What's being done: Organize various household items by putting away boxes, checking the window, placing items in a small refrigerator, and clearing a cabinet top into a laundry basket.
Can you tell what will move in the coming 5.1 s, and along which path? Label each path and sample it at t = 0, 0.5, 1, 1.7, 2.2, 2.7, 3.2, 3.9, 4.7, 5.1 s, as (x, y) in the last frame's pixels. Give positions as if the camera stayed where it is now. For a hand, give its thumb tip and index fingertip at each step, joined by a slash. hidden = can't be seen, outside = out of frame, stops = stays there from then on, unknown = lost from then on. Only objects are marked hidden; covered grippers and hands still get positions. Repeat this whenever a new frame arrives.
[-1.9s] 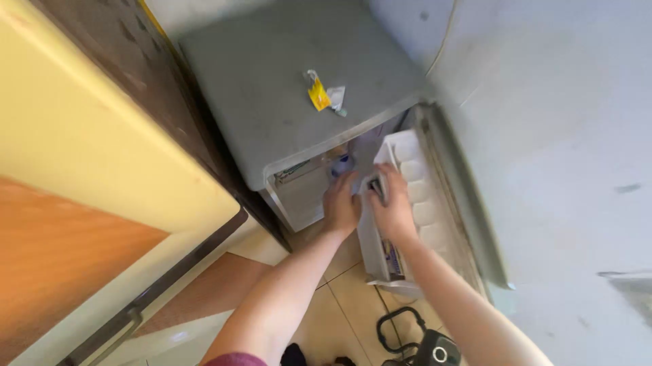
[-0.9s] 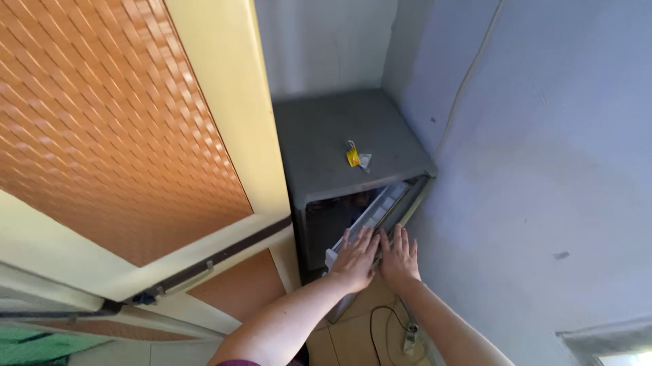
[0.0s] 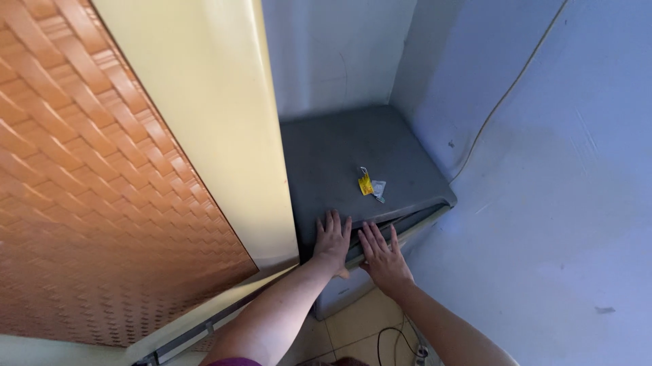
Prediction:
gray mini fridge door: (382, 252) (378, 255) (377, 247) (371, 265) (371, 265) hidden hidden hidden hidden hidden
left hand: (343, 277)/(348, 216) (334, 256)/(345, 216) (338, 242)/(346, 217) outside/(255, 344) outside outside outside unknown
right hand: (359, 266)/(361, 230) (366, 247)/(363, 215) (370, 234)/(369, 208) (347, 339)/(333, 298) outside outside outside unknown

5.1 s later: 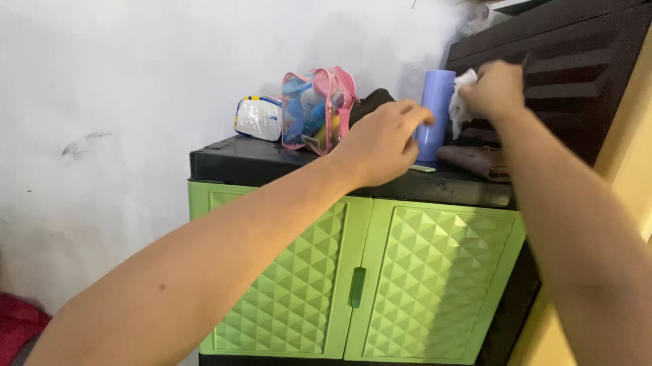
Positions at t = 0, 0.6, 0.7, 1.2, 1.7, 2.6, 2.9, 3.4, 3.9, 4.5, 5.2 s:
large crumpled white tissue: (461, 100) (561, 353) hidden hidden hidden hidden hidden hidden hidden hidden hidden
brown leather wallet: (475, 162) (475, 162) (475, 162) (481, 165) (490, 97) (451, 64) (443, 72) (435, 75) (429, 83) (429, 85) (527, 162)
tall lavender cup: (436, 114) (436, 114) (436, 114) (436, 114) (436, 114) (436, 114) (426, 136) hidden hidden (433, 102) (433, 102)
left hand: (411, 146)/(427, 130) (528, 241)/(535, 196) (501, 180)/(511, 163) (441, 120)/(450, 110) (476, 74)/(445, 64) (441, 41)/(402, 15) (435, 55)/(399, 30) (429, 61)/(392, 42) (425, 69)/(388, 55) (414, 62)/(383, 50) (518, 126)/(502, 132)
right hand: (465, 92)/(474, 87) (539, 160)/(527, 136) (537, 164)/(525, 132) (460, 168)/(469, 136) (472, 94)/(494, 77) (430, 121)/(447, 104) (413, 135)/(422, 85) (434, 71)/(417, 67) (441, 88)/(425, 85) (493, 126)/(501, 122) (572, 239)/(609, 220)

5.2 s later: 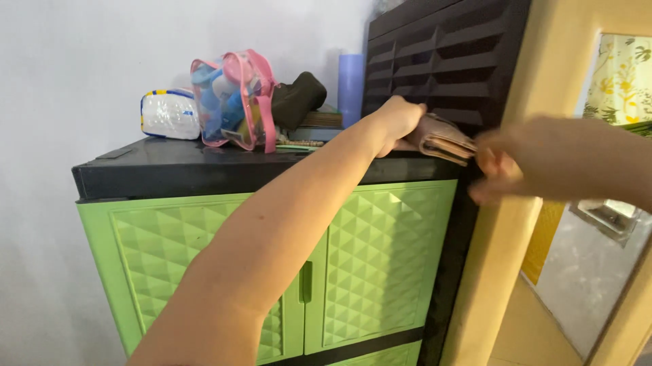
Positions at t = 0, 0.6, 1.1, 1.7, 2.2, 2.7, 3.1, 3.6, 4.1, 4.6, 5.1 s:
brown leather wallet: (436, 137) (419, 130) (399, 131) (373, 132) (404, 129) (369, 129) (397, 130) stops
tall lavender cup: (350, 89) (350, 89) (350, 89) (350, 89) (350, 89) (350, 89) (350, 89) (353, 102) (350, 91) (347, 95) (344, 72)
clear pink-trimmed toiletry bag: (234, 101) (234, 101) (241, 102) (296, 23) (436, 28) (401, 86) (396, 91) (385, 98) (383, 86) (377, 99) (384, 86)
dark olive cloth: (297, 100) (297, 100) (297, 100) (297, 100) (297, 100) (297, 100) (297, 100) (297, 100) (297, 100) (297, 100) (295, 86)
left hand: (426, 105)/(415, 111) (412, 132)/(414, 113) (218, 42)/(169, 31) (259, 25)/outside (435, 140)/(422, 119) (421, 140)/(426, 125) (338, 89)/(340, 89) (366, 87)/(358, 40) (347, 89)/(347, 47) (343, 81)/(346, 44) (280, 89)/(283, 76)
right hand: (474, 202)/(500, 180) (411, 141)/(408, 127) (303, 114)/(316, 67) (291, 15)/outside (434, 26)/outside (393, 90)/(410, 50) (410, 103)/(421, 60) (393, 109)/(404, 72) (392, 87)/(390, 56) (378, 112)/(391, 72) (295, 126)/(286, 114)

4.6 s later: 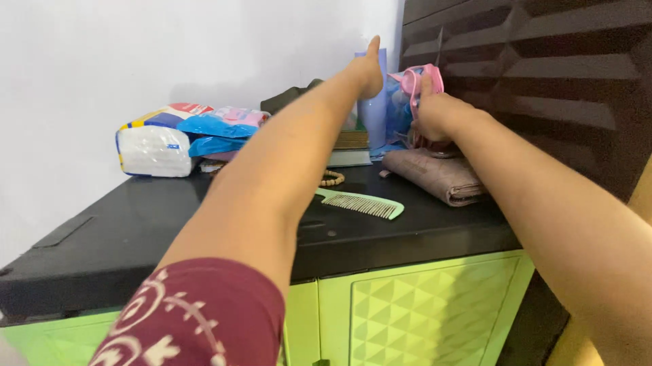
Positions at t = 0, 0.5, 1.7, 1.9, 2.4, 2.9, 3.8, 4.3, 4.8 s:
tall lavender cup: (374, 102) (377, 87) stops
clear pink-trimmed toiletry bag: (413, 107) (426, 95) stops
dark olive cloth: (290, 99) (311, 109) (267, 45) (221, 45) (225, 109) (246, 104) (162, 121) stops
small crumpled white tissue: (284, 171) (284, 171) (284, 171) (284, 171) (284, 171) (303, 147) (525, 303) hidden hidden
mint green comb: (357, 202) (357, 202) (357, 202) (357, 202) (357, 202) (357, 202) (357, 202) (360, 205) (393, 184)
brown prayer beads: (330, 178) (330, 178) (330, 178) (330, 178) (330, 178) (330, 178) (330, 178) (308, 163) (331, 165)
left hand: (369, 81)/(372, 33) (285, 108)/(289, 89) (250, 12)/(245, 12) (200, 26)/(206, 16) (236, 96)/(229, 93) (256, 117)/(263, 55) (324, 193)/(346, 171) (278, 198)/(271, 182) (322, 150)/(329, 143)
right hand: (414, 122)/(431, 69) (303, 162)/(293, 142) outside (199, 60)/(191, 25) (249, 99)/(234, 89) (319, 149)/(302, 141) (481, 258)/(466, 230) (401, 246)/(378, 203) (396, 188)/(383, 166)

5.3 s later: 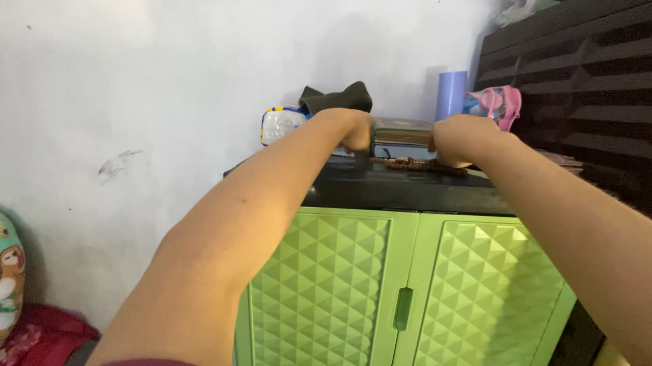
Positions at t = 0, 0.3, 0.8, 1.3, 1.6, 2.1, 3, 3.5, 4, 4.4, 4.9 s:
left hand: (367, 149)/(367, 153) (394, 147)/(406, 151) (312, 103)/(325, 102) (250, 126)/(252, 125) (221, 191)/(226, 176) outside unknown
right hand: (434, 162)/(428, 155) (446, 168)/(440, 162) (442, 154)/(439, 145) (360, 152)/(360, 139) (321, 197)/(316, 174) outside/(231, 327) outside unknown

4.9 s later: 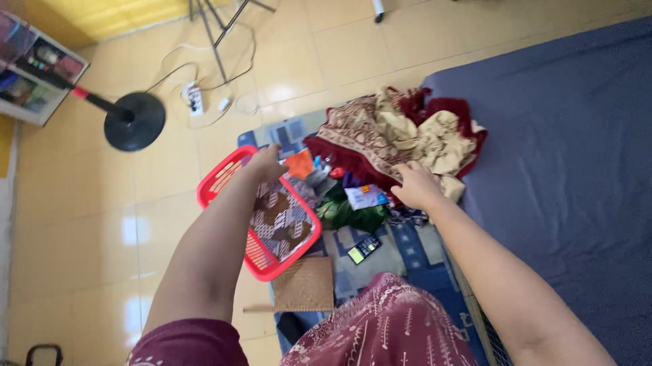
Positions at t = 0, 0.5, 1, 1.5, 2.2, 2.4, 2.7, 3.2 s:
red plastic laundry basket: (263, 216) (263, 216) (258, 207) (254, 223) (195, 172) (145, 135) (12, 73) outside
white plastic bag with red print: hidden (230, 196) (230, 196) (230, 196) (230, 123) (193, 101) (160, 115) (102, 277)
left hand: (288, 169)/(280, 146) (235, 230)/(226, 217) (246, 244)/(237, 246) (225, 251)/(224, 248) (102, 230)/(109, 216) (46, 214)/(53, 197) outside outside
right hand: (394, 189)/(395, 167) (314, 223)/(316, 205) (313, 221)/(317, 198) (300, 232)/(321, 213) (197, 160)/(211, 110) (153, 130)/(162, 105) (103, 148)/(116, 122) outside

